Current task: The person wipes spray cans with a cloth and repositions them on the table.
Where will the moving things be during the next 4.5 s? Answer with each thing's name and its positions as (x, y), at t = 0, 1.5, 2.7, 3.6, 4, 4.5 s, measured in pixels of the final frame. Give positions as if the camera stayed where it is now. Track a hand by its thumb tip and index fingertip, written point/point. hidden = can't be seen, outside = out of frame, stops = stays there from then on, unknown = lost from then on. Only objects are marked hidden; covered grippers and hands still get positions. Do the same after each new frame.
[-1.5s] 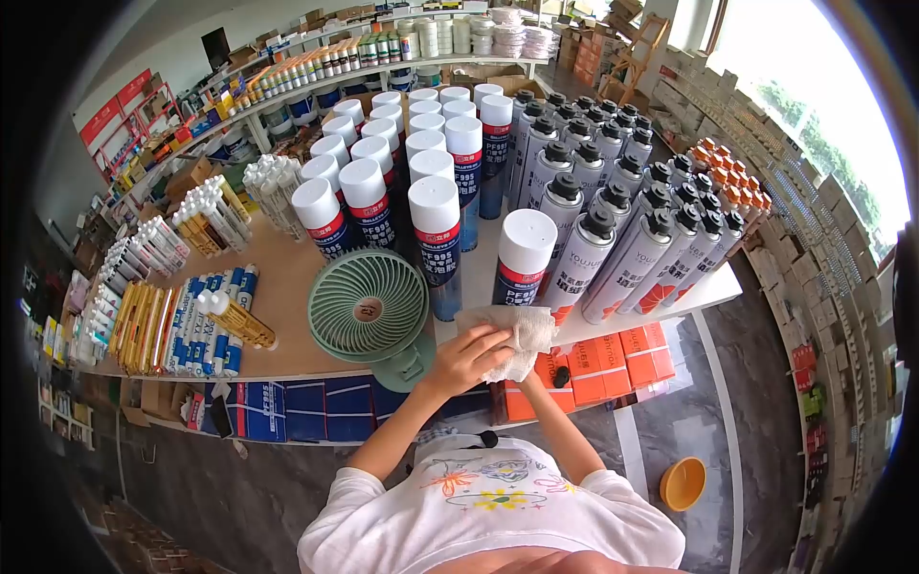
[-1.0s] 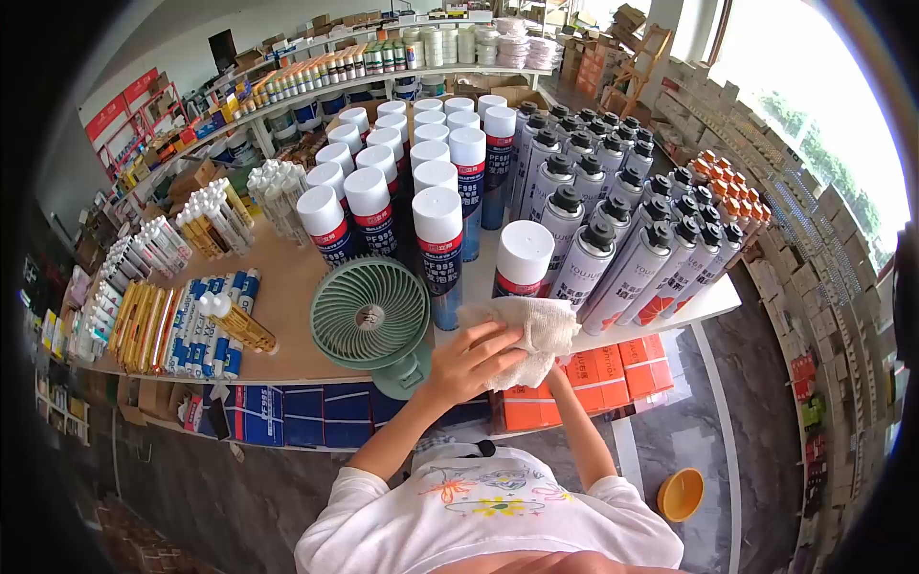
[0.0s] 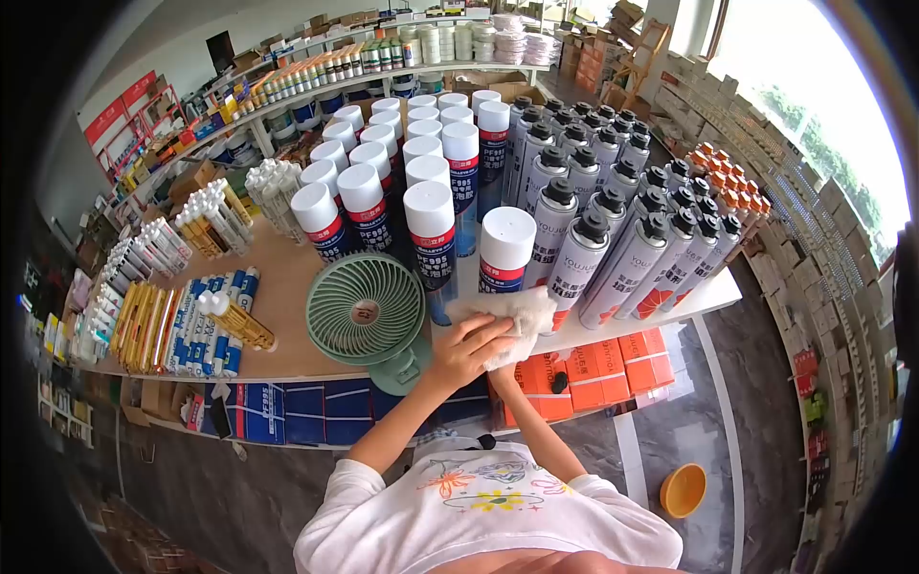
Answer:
white cleaning cloth: (513, 321) (523, 335) (457, 340) (458, 348) stops
blue spray can with white cap: (503, 261) (509, 272) (516, 281) (518, 282) (514, 267) (511, 258)
left hand: (500, 346)/(511, 337) (510, 356)/(518, 353) (449, 363)/(457, 345) (516, 330)/(499, 263) (528, 308)/(501, 271) (530, 290)/(481, 247)
right hand: (483, 336)/(494, 317) (486, 336)/(504, 318) (490, 336)/(517, 312) (499, 341)/(513, 305) (499, 340)/(533, 308) (488, 326)/(524, 298)

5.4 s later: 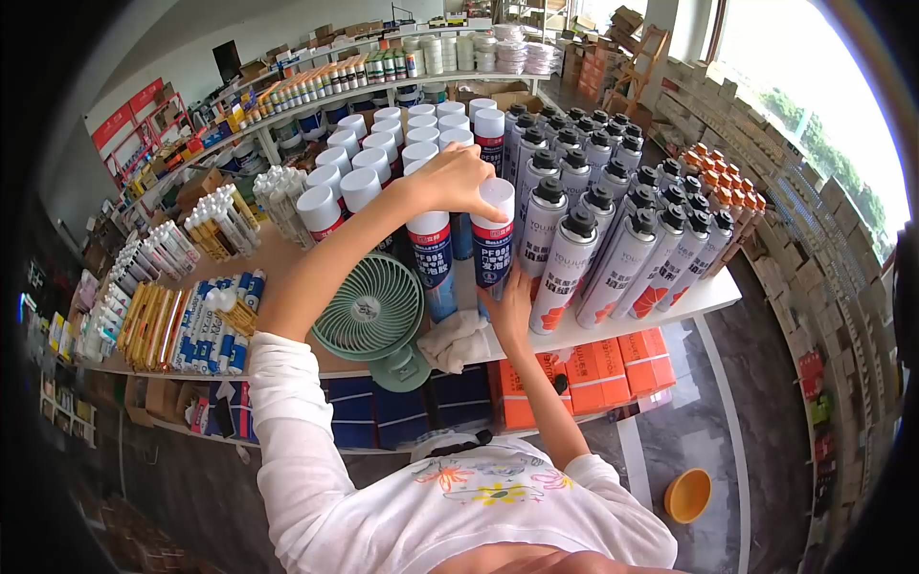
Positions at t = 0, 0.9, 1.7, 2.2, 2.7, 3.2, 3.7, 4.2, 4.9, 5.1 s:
blue spray can with white cap: (492, 241) (462, 206) (452, 179) stops
blue spray can with white cap: (490, 145) (490, 145) (490, 155) (491, 155) (503, 175) (506, 206) (520, 263) (510, 283) (499, 267) (503, 271)
left hand: (499, 222)/(483, 185) (471, 173)/(466, 135) (497, 137)/(470, 105) (499, 137)/(470, 110) (504, 170)/(489, 141) (505, 211)/(495, 172) (504, 270)/(502, 223) (499, 291)/(494, 241) (510, 274)/(484, 210) (476, 315)/(468, 285)
right hand: (481, 290)/(516, 260) (464, 277)/(477, 253) (486, 266)/(497, 245) (487, 280)/(494, 265) (491, 295)/(497, 280) (497, 306)/(504, 293) (493, 298)/(531, 272) (488, 304)/(523, 275) (494, 297)/(524, 265) (494, 298)/(525, 265)

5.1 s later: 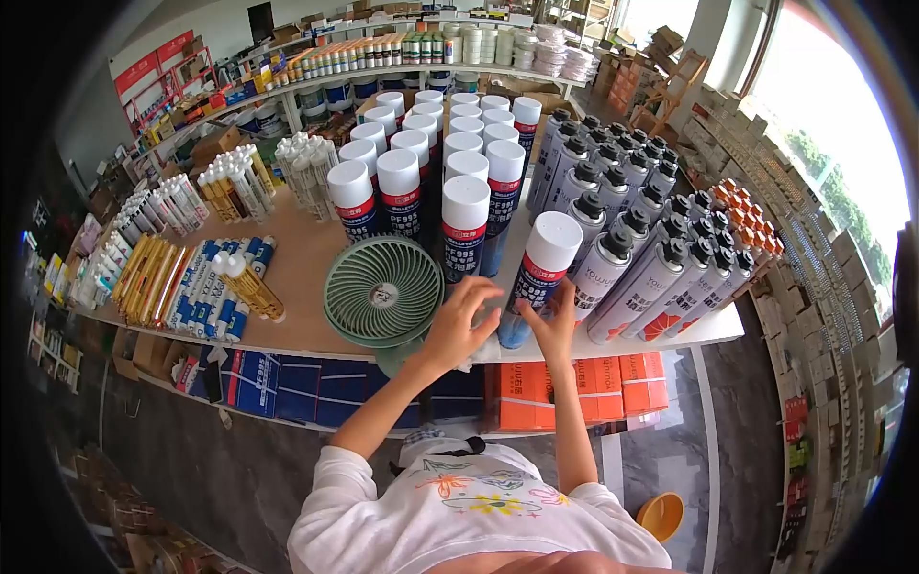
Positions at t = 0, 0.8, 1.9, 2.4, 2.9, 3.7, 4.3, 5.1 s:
white cleaning cloth: (467, 352) (476, 336) (573, 210) (600, 246) (575, 245) (557, 229) (581, 294) (547, 280)
blue spray can with white cap: (537, 280) (538, 280) (538, 283) (537, 283) (529, 299) (532, 298) (546, 264) (546, 257)
left hand: (500, 319)/(497, 287) (464, 350)/(475, 332) (556, 219)/(569, 198) (580, 245)/(595, 231) (547, 261)/(564, 239) (528, 250)/(545, 221) (559, 320)/(566, 318) (530, 297)/(531, 290)
right hand: (518, 303)/(553, 275) (512, 287)/(545, 271) (519, 271)/(553, 251) (520, 273)/(551, 249) (518, 281)/(538, 261) (518, 274)/(553, 251) (530, 291)/(550, 271) (533, 283)/(552, 263)

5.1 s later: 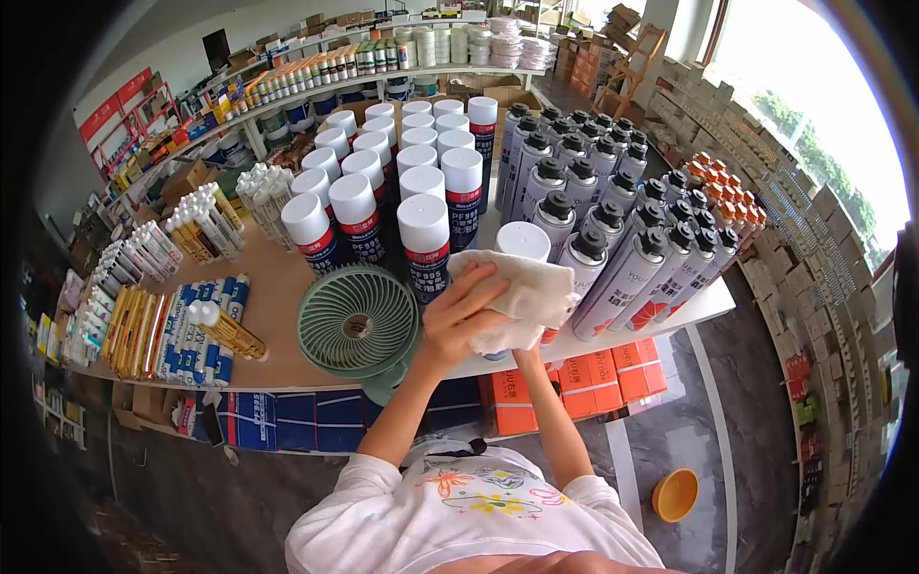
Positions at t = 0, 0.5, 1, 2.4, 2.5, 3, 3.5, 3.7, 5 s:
white cleaning cloth: (517, 297) (548, 304) (549, 307) (495, 291) (515, 312) (497, 295) (526, 318) (524, 305) (485, 283)
blue spray can with white cap: (517, 265) (515, 265) (514, 265) (508, 277) (506, 267) (507, 278) (508, 267) (511, 258) (509, 284)
left hand: (502, 315)/(502, 309) (529, 333)/(533, 329) (535, 333)/(537, 329) (486, 305)/(479, 297) (502, 329)/(496, 325) (485, 311)/(479, 299) (507, 331)/(507, 327) (510, 320)/(511, 318) (478, 294)/(469, 290)
right hand: (507, 294)/(524, 270) (503, 298)/(518, 279) (494, 292)/(512, 273) (490, 288)/(516, 265) (489, 292)/(515, 269) (495, 287)/(529, 262) (486, 329)/(505, 306) (484, 333)/(501, 310) (480, 328)/(511, 299)

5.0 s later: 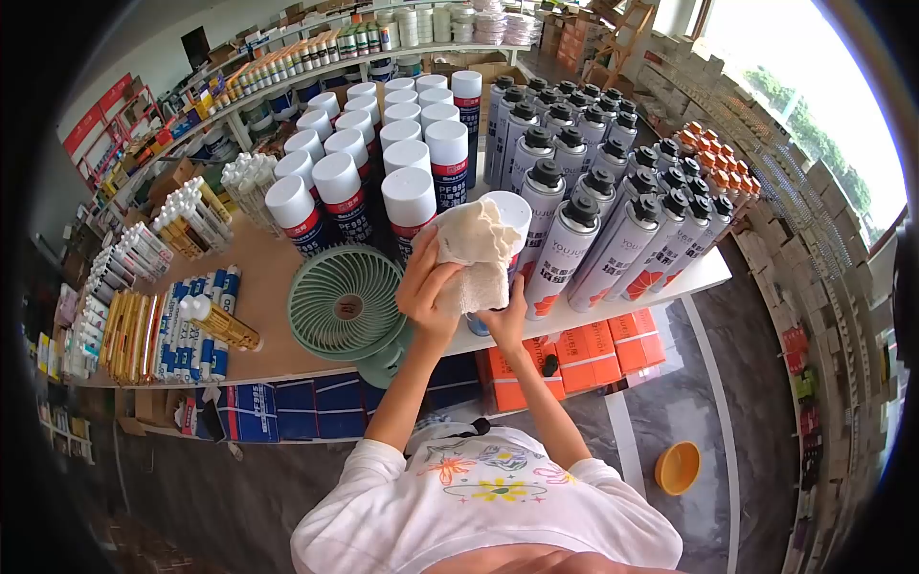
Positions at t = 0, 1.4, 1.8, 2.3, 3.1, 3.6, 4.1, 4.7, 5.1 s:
white cleaning cloth: (475, 254) (427, 265) (447, 329) (456, 346) (503, 298) (504, 308) (508, 321) (514, 303) (501, 316)
blue spray can with white cap: (500, 255) (493, 264) (491, 259) (491, 259) (491, 259) (490, 255) (490, 259) (484, 244) (486, 254)
left hand: (469, 266)/(459, 262) (420, 285)/(409, 270) (409, 320)/(428, 314) (411, 332)/(429, 318) (488, 314)/(489, 304) (489, 322)/(484, 322) (494, 332)/(489, 333) (513, 309)/(522, 298) (491, 333)/(486, 330)
right hand: (473, 302)/(503, 271) (466, 302)/(504, 268) (493, 339)/(536, 264) (493, 305)/(493, 296) (483, 230)/(483, 148) (485, 225)/(481, 197) (476, 221)/(486, 192) (469, 220)/(484, 193) (463, 228)/(490, 192)

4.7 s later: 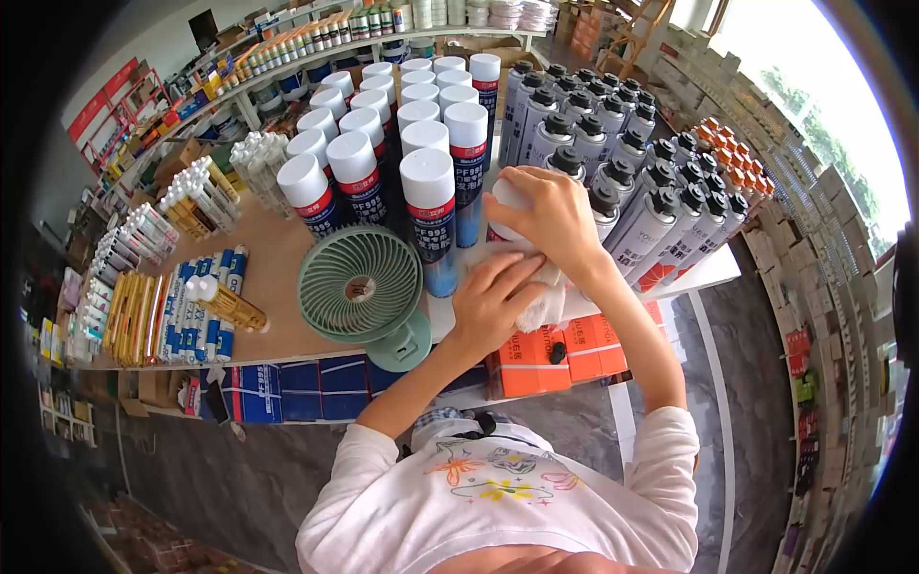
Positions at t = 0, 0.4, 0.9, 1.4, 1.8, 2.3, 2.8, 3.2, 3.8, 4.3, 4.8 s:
white cleaning cloth: (531, 290) (516, 302) (526, 290) (519, 284) (519, 288) (518, 305) (511, 304) (517, 284) (507, 305) (517, 280) (511, 278)
left hand: (530, 296)/(540, 285) (505, 319)/(500, 316) (513, 304)/(513, 302) (508, 301)/(510, 297) (506, 304)/(509, 298) (503, 315)/(501, 314) (498, 316)/(498, 317) (505, 298)/(504, 297) (497, 323)/(494, 319) (510, 296)/(504, 293) (509, 292)/(509, 288)
right hand: (489, 204)/(505, 178) (483, 212)/(511, 177) (492, 217)/(523, 174) (489, 213)/(507, 166) (520, 233)/(506, 177) (502, 221)/(525, 171) (490, 220)/(534, 178) (490, 213)/(544, 179) (521, 233)/(514, 176) (503, 224)/(538, 185) (497, 213)/(547, 184)

